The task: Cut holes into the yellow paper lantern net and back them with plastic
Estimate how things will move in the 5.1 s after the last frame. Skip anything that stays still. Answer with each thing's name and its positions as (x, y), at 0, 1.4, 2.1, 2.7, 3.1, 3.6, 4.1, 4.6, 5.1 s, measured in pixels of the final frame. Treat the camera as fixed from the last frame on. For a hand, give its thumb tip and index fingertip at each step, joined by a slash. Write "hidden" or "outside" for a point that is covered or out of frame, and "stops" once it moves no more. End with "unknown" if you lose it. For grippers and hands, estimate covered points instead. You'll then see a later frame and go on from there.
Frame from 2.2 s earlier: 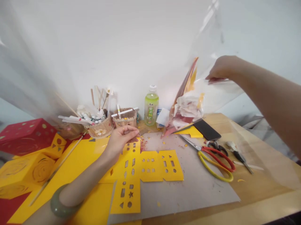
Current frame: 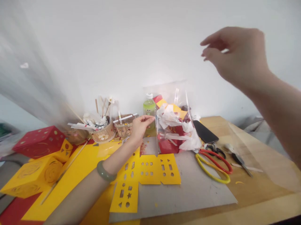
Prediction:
left hand: (155, 118)/(154, 119) (156, 189)/(158, 168) (156, 189)/(158, 168) (156, 188)/(159, 167) (156, 189)/(161, 168) (155, 189)/(162, 173) (154, 188)/(161, 172) (154, 186)/(161, 172) (157, 187)/(160, 170)
right hand: (206, 53)/(200, 50) (171, 173)/(172, 175) (170, 174)/(172, 178) (171, 174)/(172, 178) (172, 175)/(172, 178) (172, 174)/(171, 178) (174, 174)/(176, 178) (175, 182)/(167, 176) (164, 198)/(159, 170)

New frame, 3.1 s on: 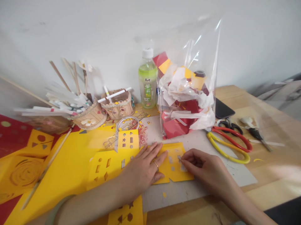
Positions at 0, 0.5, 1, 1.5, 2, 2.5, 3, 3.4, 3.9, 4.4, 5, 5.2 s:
left hand: (163, 175)/(167, 152) (162, 175)/(168, 157) (161, 174)/(168, 157) (161, 173)/(167, 157) (164, 175)/(166, 155) (162, 173)/(164, 152) (160, 172)/(161, 148) (162, 173)/(163, 153) stops
right hand: (182, 161)/(182, 164) (182, 159)/(181, 163) (183, 158)/(186, 162) (188, 170)/(177, 162) (174, 187)/(165, 156) (184, 186)/(168, 165) (188, 177)/(174, 157) (176, 161)/(175, 166) (176, 164)/(174, 168) stops

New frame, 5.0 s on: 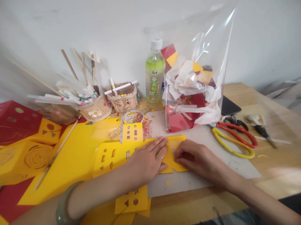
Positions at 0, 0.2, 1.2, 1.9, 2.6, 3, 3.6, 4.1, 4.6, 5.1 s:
right hand: (179, 158)/(178, 160) (180, 157)/(178, 160) (179, 158)/(178, 160) (180, 157)/(179, 161) (184, 146)/(179, 145) (181, 160)/(178, 145) (180, 157)/(178, 154) (179, 155)/(180, 159) outside (214, 16)/(206, 18)

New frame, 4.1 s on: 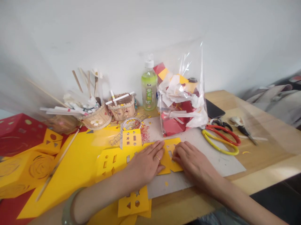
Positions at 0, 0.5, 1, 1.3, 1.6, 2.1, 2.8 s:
right hand: (175, 156)/(176, 159) (250, 7)/(250, 13) (191, 45)/(185, 46) (193, 43)/(194, 46) (198, 33)/(203, 36) (188, 46)/(195, 50) outside/(186, 27)

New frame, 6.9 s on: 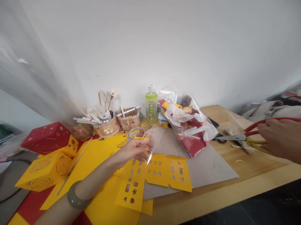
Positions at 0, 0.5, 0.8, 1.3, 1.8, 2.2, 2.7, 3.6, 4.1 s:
scissors with red and yellow handles: hidden hidden (207, 178) (198, 175) (195, 176) (195, 176) (191, 177) (209, 145) (216, 133)
small clear plastic piece: (151, 147) (155, 141) (155, 143) (155, 150) (154, 149) (154, 150) (152, 155) (159, 148) (161, 145)
left hand: (150, 148)/(151, 148) (152, 149)/(153, 148) (151, 149)/(154, 148) (157, 157)/(160, 156) (155, 157)/(159, 157) (156, 159)/(160, 160) (157, 167)/(162, 168) (125, 131)/(127, 124) (161, 153)/(163, 141)

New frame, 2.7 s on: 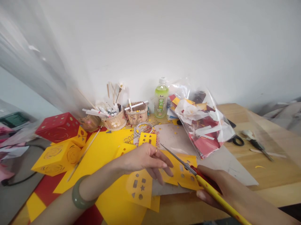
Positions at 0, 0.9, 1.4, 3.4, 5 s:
clear plastic bag of paper scraps: (200, 121) (200, 121) (200, 121) (254, 87) (249, 83)
scissors with red and yellow handles: (204, 180) (226, 146) (234, 134) (234, 137) (234, 137)
small clear plastic piece: (162, 153) (168, 146) (170, 143) (172, 141) (173, 140)
left hand: (168, 167)/(173, 168) (133, 125)/(135, 119) (170, 151)/(172, 139) (169, 148)/(170, 145) (169, 147)/(171, 145)

